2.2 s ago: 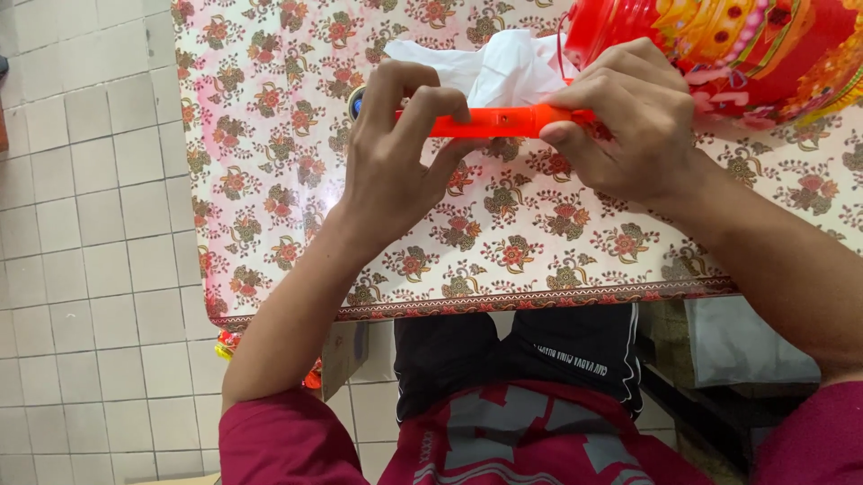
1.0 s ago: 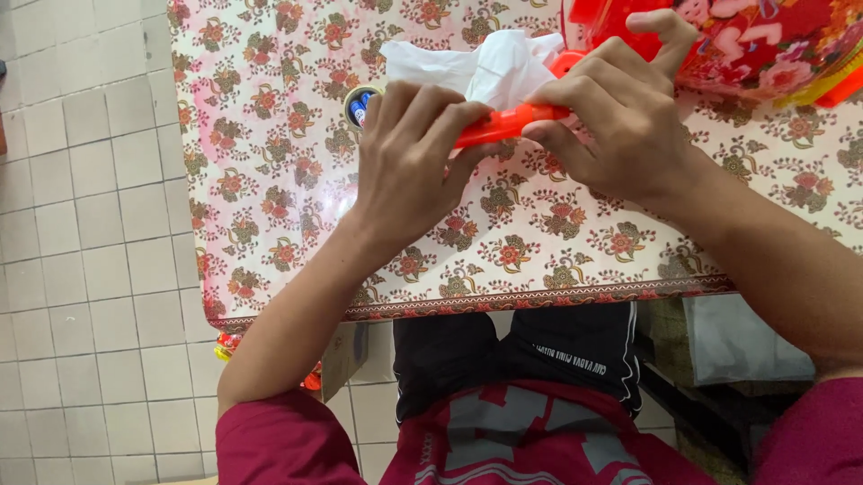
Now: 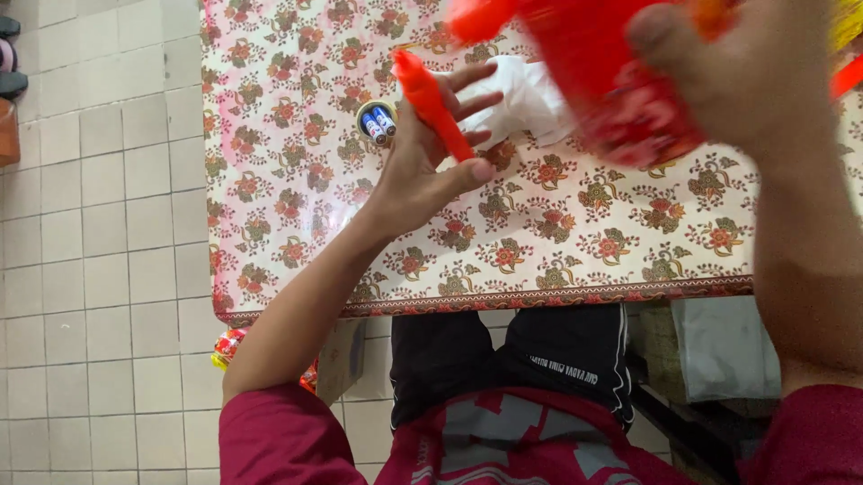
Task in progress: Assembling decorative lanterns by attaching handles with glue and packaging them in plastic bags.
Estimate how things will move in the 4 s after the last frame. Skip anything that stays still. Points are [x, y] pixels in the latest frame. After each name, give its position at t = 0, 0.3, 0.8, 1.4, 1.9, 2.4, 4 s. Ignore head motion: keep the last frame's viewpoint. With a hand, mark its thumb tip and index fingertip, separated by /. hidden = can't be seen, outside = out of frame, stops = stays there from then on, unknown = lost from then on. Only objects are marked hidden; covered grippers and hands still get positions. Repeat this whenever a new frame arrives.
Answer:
red decorated lantern with handle and yellow tassel: [623, 74] [462, 90] [406, 78] [473, 113] [517, 121] [449, 90] [523, 112]
crumpled white tissue: [519, 100] [519, 100] [502, 70] [518, 107] [608, 42] [494, 104] hidden
left hand: [490, 165]/[468, 90] [430, 111]/[386, 37] [316, 69]/[320, 23] [443, 106]/[439, 83] [457, 121]/[459, 79] [430, 91]/[432, 75] [506, 145]/[480, 80]
right hand: [635, 29]/[665, 8] [547, 42]/[511, 20] [495, 105]/[501, 106] [511, 168]/[480, 110] [619, 51]/[595, 15] [490, 186]/[479, 111] unknown

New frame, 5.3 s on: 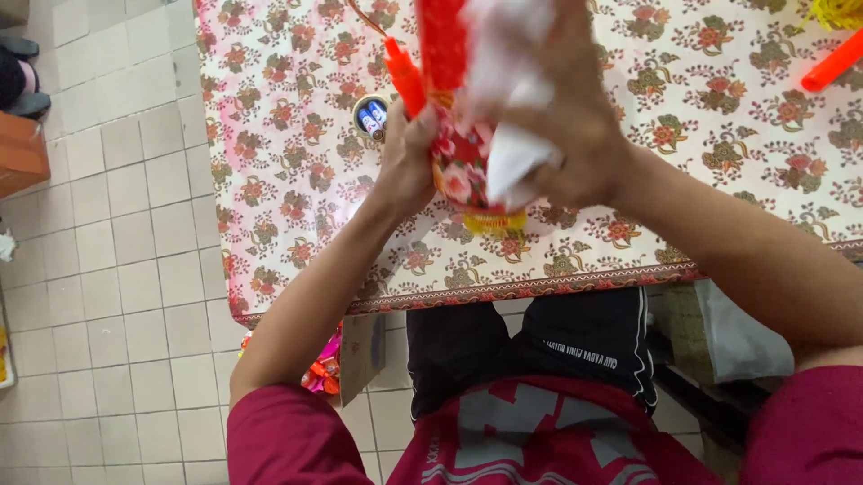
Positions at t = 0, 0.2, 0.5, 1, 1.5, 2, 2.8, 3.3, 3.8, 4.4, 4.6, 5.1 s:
red decorated lantern with handle and yellow tassel: [465, 101] [523, 115] [533, 100] [467, 103] [527, 92] [494, 108] [546, 106] [532, 50] [534, 81] [492, 36] [456, 51] [519, 96]
crumpled white tissue: [515, 94] [625, 34] [630, 17] [519, 94] [625, 27] [556, 87] [673, 12] [653, 26] [665, 15] [477, 116] [485, 112] [636, 42]
left hand: [438, 112]/[470, 113] [468, 131]/[495, 128] [475, 111]/[466, 42] [428, 111]/[477, 89] [478, 115]/[480, 61] [444, 120]/[488, 108] [515, 167]/[502, 109] [527, 158]/[444, 56] [479, 145]/[501, 108] [434, 95]/[452, 113] [419, 95]/[456, 77] [455, 119]/[500, 103]
right hand: [515, 185]/[473, 112] [632, 30]/outside outside [537, 173]/[493, 104] [646, 24]/outside [546, 88]/outside [674, 11]/outside [618, 33]/[616, 4] [585, 76]/outside [471, 233]/[455, 146] [471, 218]/[463, 156] [484, 171]/[481, 78]

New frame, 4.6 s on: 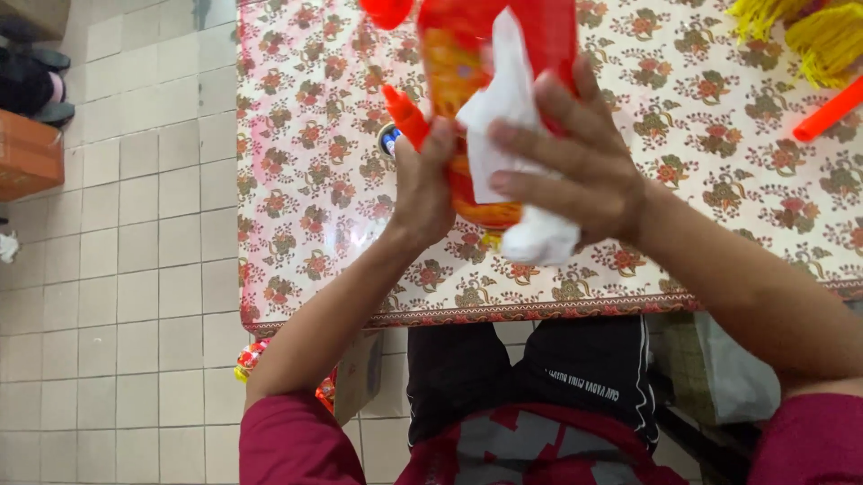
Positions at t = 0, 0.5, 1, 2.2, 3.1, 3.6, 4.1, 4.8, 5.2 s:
red decorated lantern with handle and yellow tassel: [488, 88] [545, 129] [453, 81] [431, 83] [508, 72] outside outside outside outside
crumpled white tissue: [512, 141] [655, 89] [552, 119] [526, 141] [578, 109] stops
clear plastic bag: [739, 377] [739, 377] [739, 377] [739, 377] [739, 377] [739, 377] [739, 377] [739, 377] [861, 373]
left hand: [453, 123]/[484, 110] [487, 145]/[525, 135] [425, 109]/[437, 97] [371, 82]/[406, 68] [419, 69]/[402, 33] outside outside outside outside
right hand: [493, 237]/[491, 179] [511, 193]/[515, 111] [541, 118]/[514, 100] [524, 174]/[515, 88] [553, 135]/[600, 9] outside outside [761, 350]/[770, 351] [757, 355]/[756, 347]

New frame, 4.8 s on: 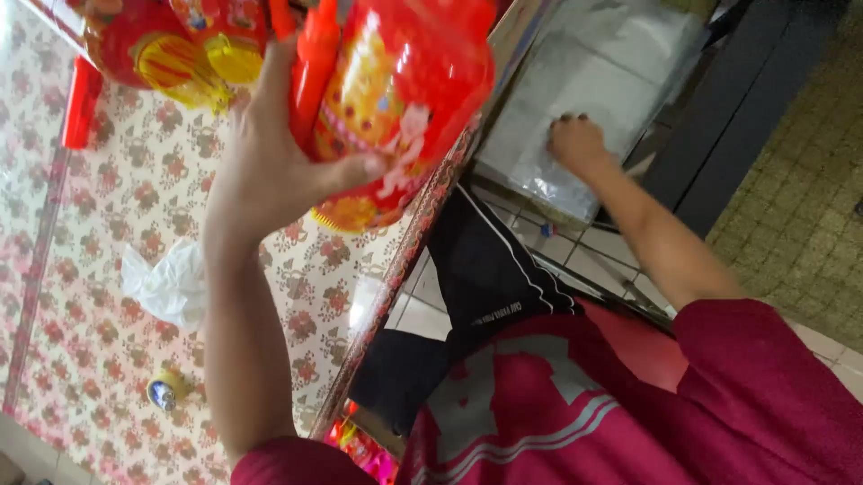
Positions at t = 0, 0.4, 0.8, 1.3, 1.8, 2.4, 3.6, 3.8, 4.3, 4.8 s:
red decorated lantern with handle and yellow tassel: [398, 115] [416, 139] [404, 164] [394, 166] [300, 254] [430, 297] [255, 425] [378, 344] [364, 376] [381, 316]
clear plastic bag: [593, 101] [581, 112] [582, 114] [585, 104] [528, 174] [532, 340] [510, 244] [503, 354] [516, 245] [476, 274]
left hand: [387, 167]/[333, 62] [402, 200]/[356, 91] [388, 223]/[347, 125] [380, 219]/[338, 112] [228, 342]/[128, 159] [270, 361]/[387, 198] outside/[220, 333] [257, 358]/[242, 281] [305, 423]/[386, 227] [350, 354]/[348, 185]
right hand: [554, 142]/[561, 134] [555, 148]/[551, 143] [633, 70]/[657, 24] [617, 17]/[624, 16] [658, 108]/[591, 150] [544, 199]/[549, 194] [550, 182]/[540, 216] [505, 208]/[523, 202] [558, 182]/[523, 211] [484, 281]/[469, 295]

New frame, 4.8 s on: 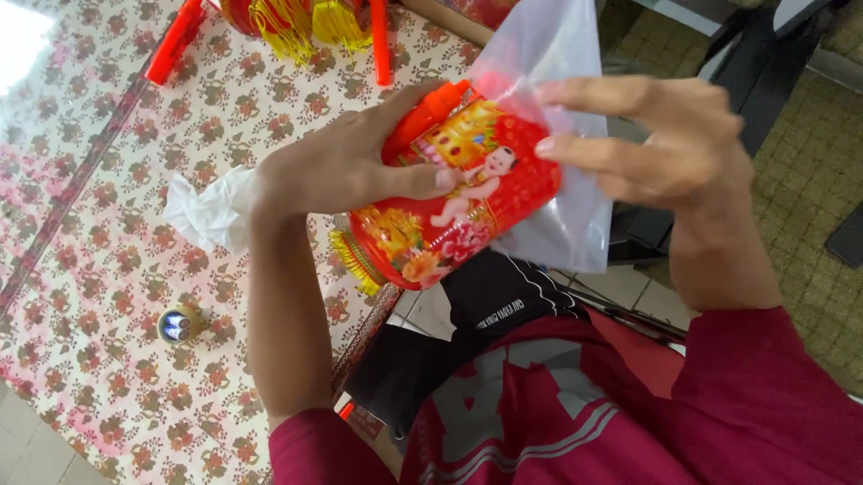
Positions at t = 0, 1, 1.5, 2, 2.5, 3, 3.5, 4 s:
red decorated lantern with handle and yellow tassel: [458, 189] [509, 175] [513, 161] [509, 123] [537, 68] [551, 63] [552, 82] [534, 132]
clear plastic bag: [560, 128] [544, 228] [540, 221] [518, 205] [539, 145] [541, 119] [535, 116] [515, 125]
left hand: [451, 178]/[437, 88] [488, 148]/[520, 63] [459, 107]/[567, 104] [488, 134]/[525, 30] [508, 129]/[478, 47] [476, 105]/outside [443, 75]/[446, 40] [349, 66]/[357, 37]
right hand: [561, 144]/[548, 152] [498, 162]/[502, 108] [488, 199]/[489, 94] [540, 112]/[530, 71] [620, 76]/[614, 39] [647, 74]/outside [639, 75]/outside [686, 105]/outside

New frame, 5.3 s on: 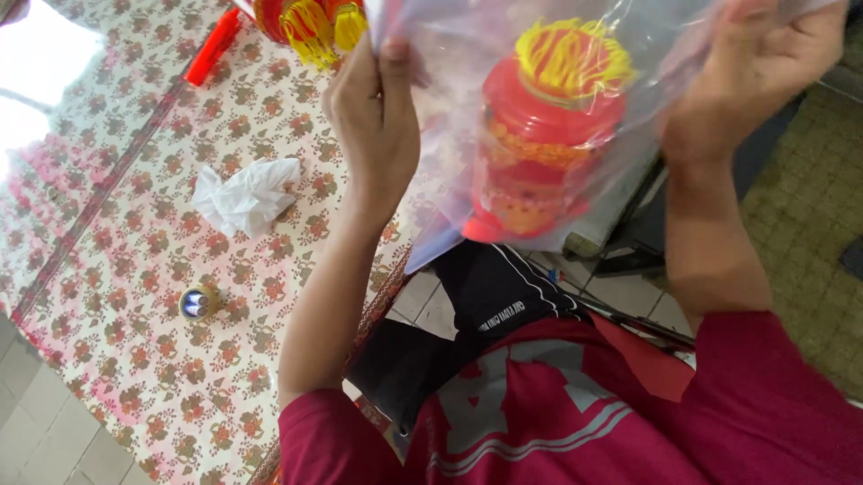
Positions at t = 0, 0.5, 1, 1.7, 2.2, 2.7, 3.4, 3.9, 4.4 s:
red decorated lantern with handle and yellow tassel: [542, 141] [512, 128] [511, 135] [507, 144] [531, 220] [595, 301] [507, 139] [528, 97] [494, 105]
clear plastic bag: [539, 115] [510, 108] [511, 103] [506, 111] [525, 166] [580, 245] [508, 142] [517, 126] [487, 137]
left hand: [392, 42]/[415, 70] [372, 25]/[384, 44] [383, 24]/[359, 11] [323, 60]/[335, 22] [382, 103]/[357, 99] [405, 236]/[411, 240] [392, 56]/[398, 44] [423, 80]/[395, 26] [439, 59]/outside

